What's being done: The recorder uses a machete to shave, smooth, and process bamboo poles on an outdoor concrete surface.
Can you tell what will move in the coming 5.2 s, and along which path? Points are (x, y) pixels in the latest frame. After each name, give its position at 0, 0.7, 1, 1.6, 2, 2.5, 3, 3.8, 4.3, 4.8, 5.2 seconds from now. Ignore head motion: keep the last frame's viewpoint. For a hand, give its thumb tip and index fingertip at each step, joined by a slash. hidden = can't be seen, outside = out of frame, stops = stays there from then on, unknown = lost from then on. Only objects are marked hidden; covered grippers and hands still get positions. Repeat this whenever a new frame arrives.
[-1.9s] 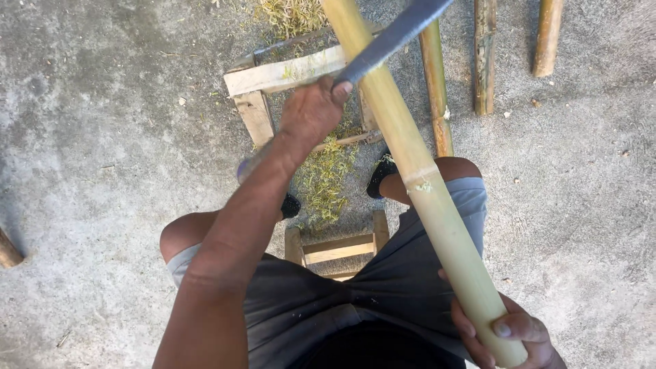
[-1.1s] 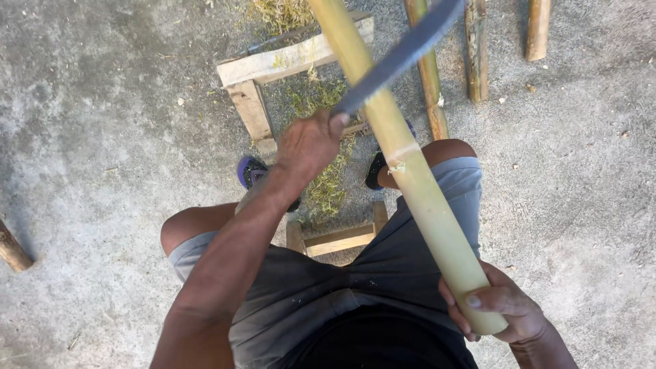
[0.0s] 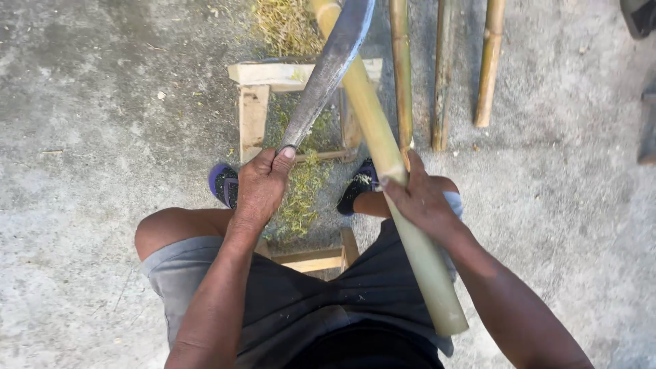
machete with wooden handle: (299, 125) (253, 110) (251, 110) (278, 134) (362, 180) (231, 223) (200, 258) (309, 152) (318, 153) (322, 151) (314, 137)
pale shaved bamboo pole: (387, 159) (384, 153) (376, 161) (351, 147) (366, 142) (367, 145) (355, 144) (380, 197) (372, 189) stops
left hand: (292, 153)/(286, 170) (254, 140)/(255, 160) (254, 136)/(254, 159) (283, 147)/(288, 164) (363, 199)/(365, 200) (248, 236)/(250, 239) (210, 256)/(215, 263) (305, 161)/(294, 166) (318, 159)/(302, 164) (322, 161)/(308, 167) (310, 144)/(298, 154)
right hand: (379, 185)/(414, 154) (322, 35)/(347, 4) (314, 57)/(346, 16) (362, 202)/(378, 165) (370, 171)/(362, 169) (372, 197)/(385, 141) (372, 234)/(375, 209) (439, 354)/(454, 304) (433, 342)/(456, 294) (427, 341)/(453, 290) (426, 340)/(451, 289)

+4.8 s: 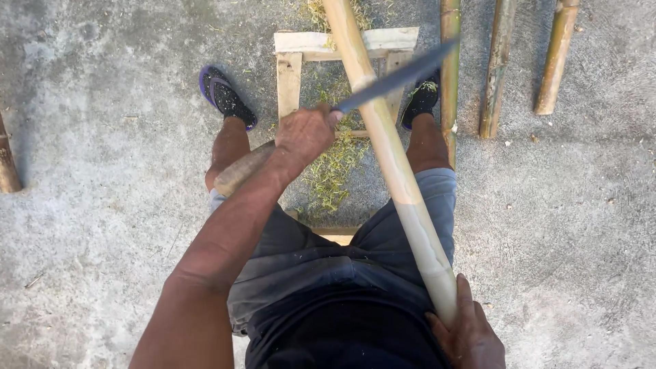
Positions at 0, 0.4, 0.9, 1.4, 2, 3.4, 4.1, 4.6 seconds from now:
machete with wooden handle: (340, 110) (335, 97) (338, 93) (338, 86) (342, 98) (347, 81) (334, 77) (336, 78)
left hand: (338, 118)/(325, 126) (330, 102)/(319, 114) (334, 99)/(317, 111) (333, 90)/(324, 103) (339, 106)/(324, 87) (337, 85)/(324, 92) (332, 80)/(316, 87) (327, 83)/(313, 95)
right hand: (428, 319)/(464, 272) (426, 318)/(462, 271) (431, 317)/(466, 273) (435, 320)/(468, 275) (438, 322)/(469, 273) (443, 323)/(474, 274) (424, 338)/(430, 289) (420, 335)/(427, 287)

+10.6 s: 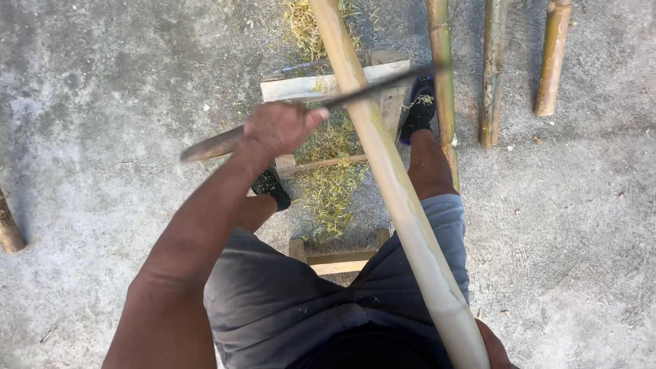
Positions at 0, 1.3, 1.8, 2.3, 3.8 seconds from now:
machete with wooden handle: (323, 108) (343, 103) (330, 111) (344, 123) (336, 120)
left hand: (332, 122)/(302, 134) (337, 117)/(319, 136) (326, 122)/(306, 146) (342, 133)/(319, 144) (332, 125)/(313, 137)

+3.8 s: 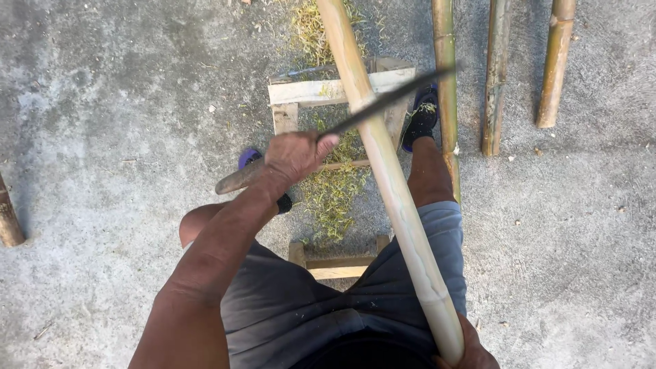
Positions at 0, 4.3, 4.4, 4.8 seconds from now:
machete with wooden handle: (336, 130) (320, 97) (309, 93) (339, 108)
pale shaved bamboo pole: (390, 179) (394, 159) (394, 159) (400, 161)
left hand: (332, 135)/(313, 146) (323, 103)/(325, 117) (315, 105)/(316, 114) (338, 122)/(332, 136)
right hand: (437, 358)/(459, 308) (478, 341)/(500, 312) (484, 336)/(507, 311) (492, 335)/(518, 307)

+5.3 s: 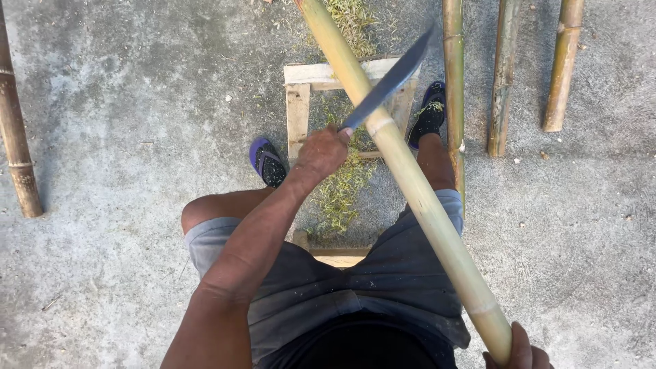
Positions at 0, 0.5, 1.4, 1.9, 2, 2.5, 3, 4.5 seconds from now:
machete with wooden handle: (350, 123) (347, 130) (310, 136) (312, 138) (313, 142) (284, 166) (290, 188) (278, 167)
pale shaved bamboo pole: (407, 174) (411, 172) (396, 153) (388, 155) (386, 153) (383, 136) (385, 133) (398, 132)
left hand: (349, 132)/(339, 146) (342, 133)/(329, 147) (326, 146)/(321, 152) (331, 153)/(324, 156) (331, 154)/(325, 157) (299, 160)/(296, 161) (301, 175)/(298, 181) (292, 166)/(295, 168)
right hand: (488, 352)/(519, 326) (498, 351)/(530, 320) (408, 268)/(421, 248) (404, 245)/(405, 227) (398, 243)/(402, 225) (406, 218)/(399, 199) (409, 271)/(409, 236) (439, 269)/(399, 246)

